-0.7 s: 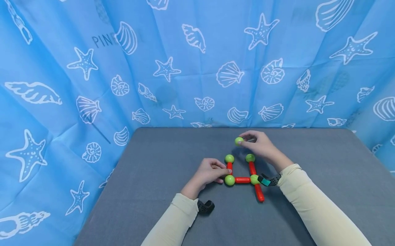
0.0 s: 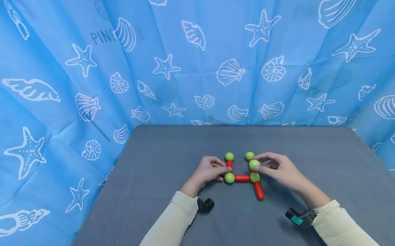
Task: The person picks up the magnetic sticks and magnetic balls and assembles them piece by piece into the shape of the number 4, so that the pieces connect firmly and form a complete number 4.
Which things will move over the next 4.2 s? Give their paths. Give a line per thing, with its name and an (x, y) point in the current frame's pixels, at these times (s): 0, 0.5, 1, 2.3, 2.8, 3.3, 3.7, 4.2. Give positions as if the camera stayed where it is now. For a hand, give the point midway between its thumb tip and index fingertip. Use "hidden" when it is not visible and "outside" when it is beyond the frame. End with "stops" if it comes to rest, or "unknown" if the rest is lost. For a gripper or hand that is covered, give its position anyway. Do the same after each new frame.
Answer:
green magnetic ball: (254, 165) (260, 186) (262, 200) (262, 205) (262, 205) (261, 202) (250, 189) (247, 186)
red stick and green ball assembly: (243, 178) (243, 178) (243, 178) (243, 178) (242, 179) (241, 176) (233, 166) (230, 164)
left hand: (233, 169) (232, 169) (232, 169) (232, 169) (233, 175) (233, 176) (226, 166) (223, 163)
right hand: (258, 163) (264, 185) (267, 197) (263, 172) (262, 176) (260, 174) (252, 165) (249, 161)

